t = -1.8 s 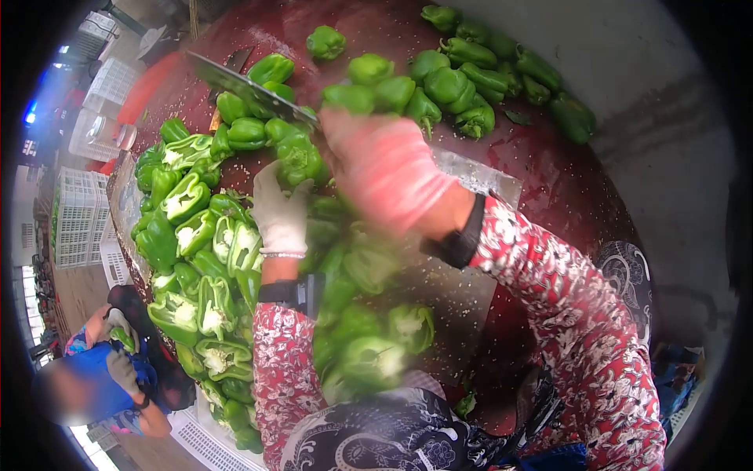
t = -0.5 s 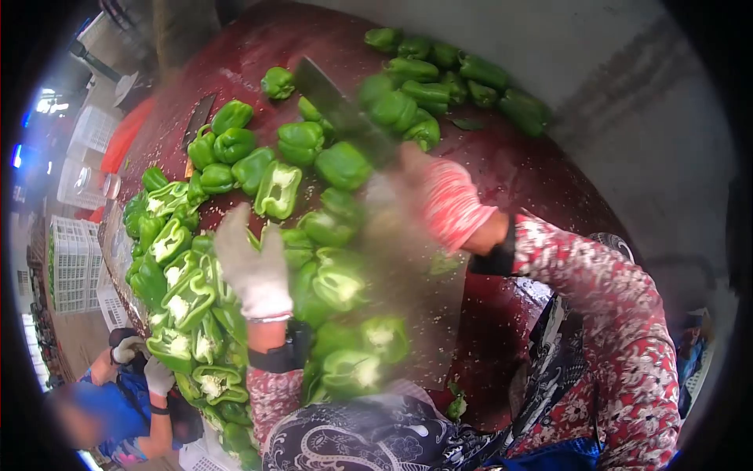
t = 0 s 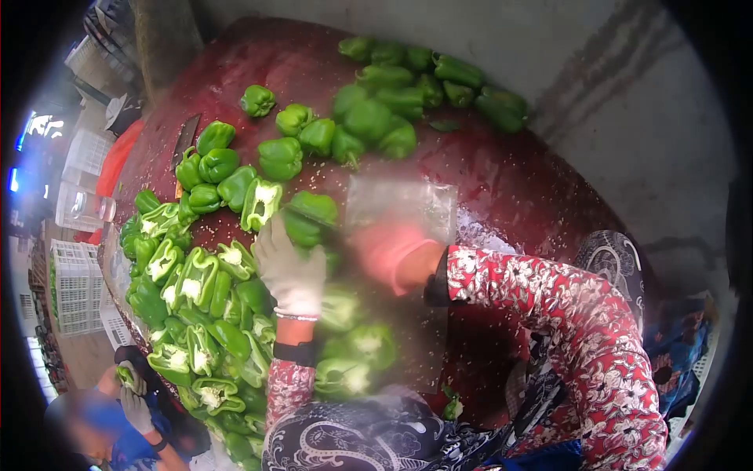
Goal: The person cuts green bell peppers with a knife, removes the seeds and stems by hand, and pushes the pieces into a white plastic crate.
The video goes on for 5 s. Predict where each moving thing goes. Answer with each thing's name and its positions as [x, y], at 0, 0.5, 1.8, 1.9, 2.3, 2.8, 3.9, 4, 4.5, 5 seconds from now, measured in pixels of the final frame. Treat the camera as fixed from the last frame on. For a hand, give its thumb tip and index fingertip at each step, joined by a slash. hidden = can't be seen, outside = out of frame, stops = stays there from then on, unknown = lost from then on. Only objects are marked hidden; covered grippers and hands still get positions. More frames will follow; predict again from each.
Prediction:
steel cleaver: [324, 226] [321, 225] [295, 223] [303, 208] [341, 107] hidden [324, 124] [323, 131] [348, 105] [316, 197]
green bell pepper: [311, 218] [292, 236] hidden hidden hidden hidden hidden hidden hidden hidden
blocky green bell pepper: [280, 158] [280, 158] [271, 226] [274, 211] stops
green bell pepper: [318, 135] [318, 135] [318, 135] [318, 135] [318, 135] hidden [308, 130] [300, 131] [260, 136] [260, 136]
light green bell pepper: [294, 119] [294, 119] [294, 119] [294, 119] [294, 119] [270, 110] [285, 109] stops
left hand: [312, 246]/[276, 215] [294, 245]/[273, 220] [302, 271]/[274, 246] stops
right hand: [378, 265]/[378, 256] [357, 253]/[363, 255] [337, 233]/[341, 231] [338, 225]/[341, 221] [331, 175]/[337, 166] [303, 182]/[308, 170] [331, 186]/[335, 181] [335, 199]/[336, 191] [368, 173]/[369, 154] [348, 225]/[344, 212]

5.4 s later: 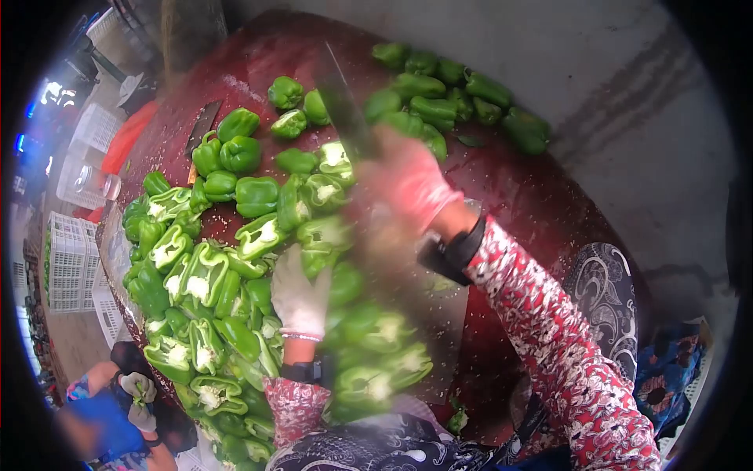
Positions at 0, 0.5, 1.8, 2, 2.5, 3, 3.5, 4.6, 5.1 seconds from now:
steel cleaver: [346, 104] [338, 68] [264, 71] [267, 63] [284, 76] [305, 93] [241, 154] [232, 194] [233, 236]
light green bell pepper: [318, 106] [318, 106] [264, 145] [243, 160] [243, 160] [243, 160] hidden hidden hidden
small round green bell pepper: [285, 93] [285, 93] [285, 93] [285, 93] [277, 123] [298, 124] stops
blocky green bell pepper: [256, 195] [256, 195] [256, 195] [256, 195] [256, 195] [256, 195] [256, 195] [251, 198] [255, 221]
small green bell pepper: [220, 186] [220, 186] [220, 186] [220, 186] [220, 186] [220, 186] [220, 186] [219, 187] [214, 213]
right hand: [372, 175]/[376, 149] [359, 133]/[368, 118] [309, 118]/[316, 101] [292, 122]/[304, 104] [359, 160]/[359, 142] [341, 147]/[353, 128] [291, 185]/[290, 159] [277, 209]/[276, 196] [283, 236]/[278, 226]

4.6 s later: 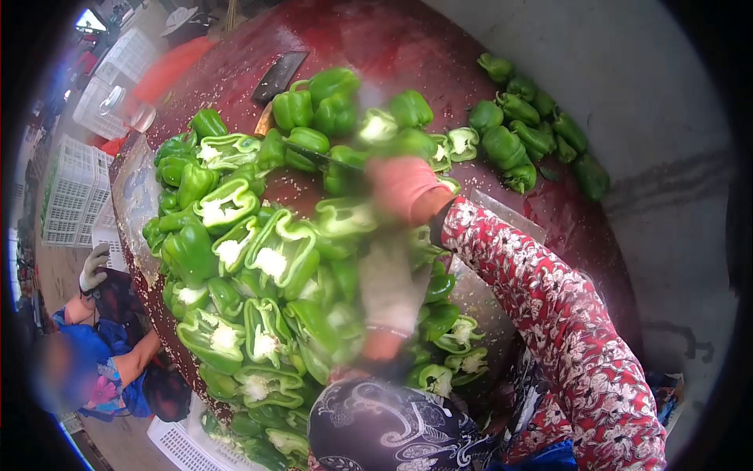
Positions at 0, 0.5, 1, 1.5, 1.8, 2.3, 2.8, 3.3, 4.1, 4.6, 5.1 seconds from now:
steel cleaver: [329, 161] [328, 211] [333, 181] [330, 196] [338, 202] [350, 213] [336, 166] [282, 136] [355, 129] [344, 168] [361, 142]
blocky green bell pepper: [345, 171] [350, 198] [349, 189] [349, 209] [356, 209] [360, 231] hidden hidden hidden hidden hidden
small green bell pepper: [306, 148] [300, 177] [299, 177] [300, 176] [302, 175] [328, 148] [290, 176] stops
dark green bell pepper: [335, 114] [335, 114] [335, 114] [335, 114] [335, 114] [335, 114] [335, 114] [335, 114] [335, 114] [325, 150] [325, 130]
left hand: [426, 264]/[398, 236] [430, 266]/[409, 264] [431, 272]/[408, 238] [393, 260]/[369, 237] [360, 229]/[325, 213] [361, 235]/[339, 227] [363, 251]/[349, 228] [359, 249]/[339, 239] [364, 247]/[347, 225] [362, 247]/[345, 226] [361, 248]/[344, 233]
right hand: [383, 193]/[383, 178] [391, 225]/[385, 212] [390, 198]/[390, 176] [393, 232]/[389, 214] [398, 243]/[400, 231] [410, 247]/[403, 236] [384, 230]/[393, 218] [312, 206]/[322, 187] [386, 187]/[392, 172] [392, 213]/[394, 197] [429, 213]/[426, 188]

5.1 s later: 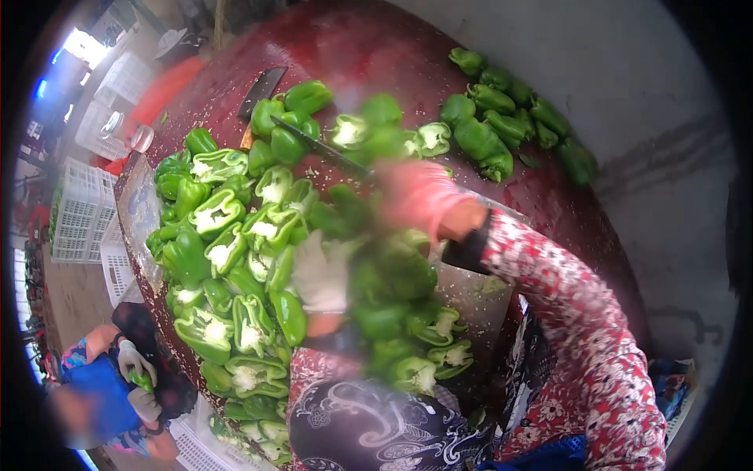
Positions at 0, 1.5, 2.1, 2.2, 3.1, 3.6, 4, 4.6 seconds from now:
steel cleaver: [320, 146] [508, 286] [514, 223] [500, 198] [337, 123] [304, 91] [299, 106] [296, 69]
long green bell pepper: [307, 98] [307, 98] [307, 98] [307, 98] [307, 98] [308, 119] stops
left hand: [334, 244]/[317, 231] [453, 297]/[439, 281] [354, 329]/[326, 313] [364, 307]/[341, 285] [320, 285]/[311, 269] unknown
right hand: [387, 205]/[386, 183] [557, 309]/[542, 297] [547, 274]/[552, 260] [544, 268]/[541, 246] [377, 153]/[379, 137] [337, 135]/[345, 126] [321, 148]/[330, 139] [303, 119]/[321, 108]

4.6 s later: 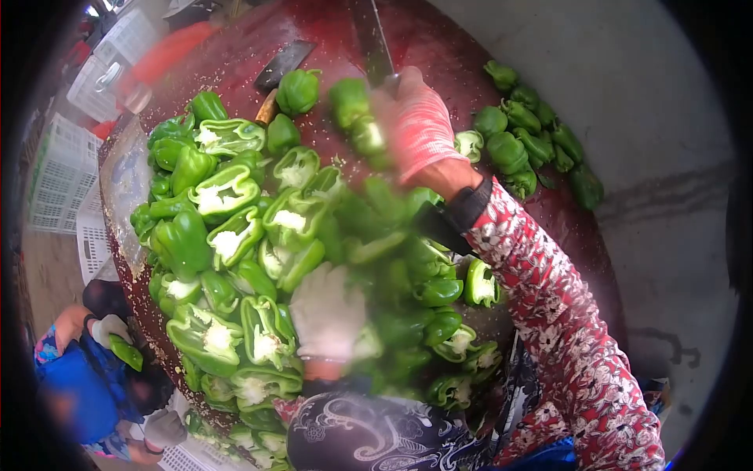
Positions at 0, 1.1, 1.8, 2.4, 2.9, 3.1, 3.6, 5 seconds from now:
steel cleaver: [372, 41] [323, 53] [362, 53] [350, 77] [324, 63] [302, 63] [332, 67] [317, 90]
long green bell pepper: [351, 104] hidden [327, 127] stops
green bell pepper with curved stem: [298, 91] [289, 91] [303, 79] [305, 88] [293, 85] [291, 85] [313, 79] [296, 87]
right hand: [370, 99]/[386, 92] [294, 109]/[305, 113] [384, 129]/[388, 117] [339, 153]/[345, 142] [339, 125]/[338, 120] [313, 126]/[314, 118] [324, 123]/[330, 113] [322, 168]/[331, 151]

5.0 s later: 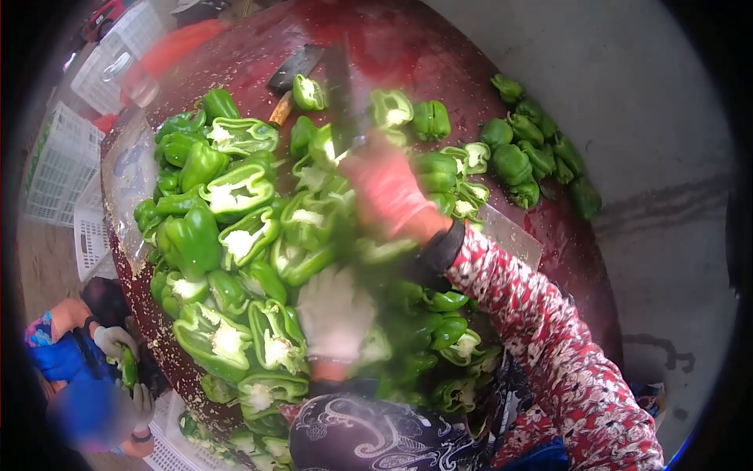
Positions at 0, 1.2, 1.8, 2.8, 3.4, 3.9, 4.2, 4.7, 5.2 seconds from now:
steel cleaver: [342, 94] [426, 134] [441, 189] [453, 194] [587, 227] [545, 266] [549, 269] [537, 267] [535, 275]
tapered green bell pepper: hidden hidden [306, 149] [421, 202] [524, 246] [511, 262] [504, 259] [507, 255] [492, 263]
left hand: [360, 290]/[349, 271] [366, 290]/[354, 270] [323, 130]/[299, 127] [434, 218]/[398, 189] [527, 261]/[513, 242] [506, 264]/[496, 262] [503, 267]/[490, 258] [515, 265]/[499, 258] [489, 269]/[479, 250]
right hand: [344, 172]/[352, 156] [467, 222]/[449, 189] [469, 258]/[474, 238] [475, 260]/[472, 245] [589, 268]/[578, 261] [555, 318]/[552, 304] [554, 318]/[553, 312] [545, 317]/[544, 311] [549, 297]/[547, 289]

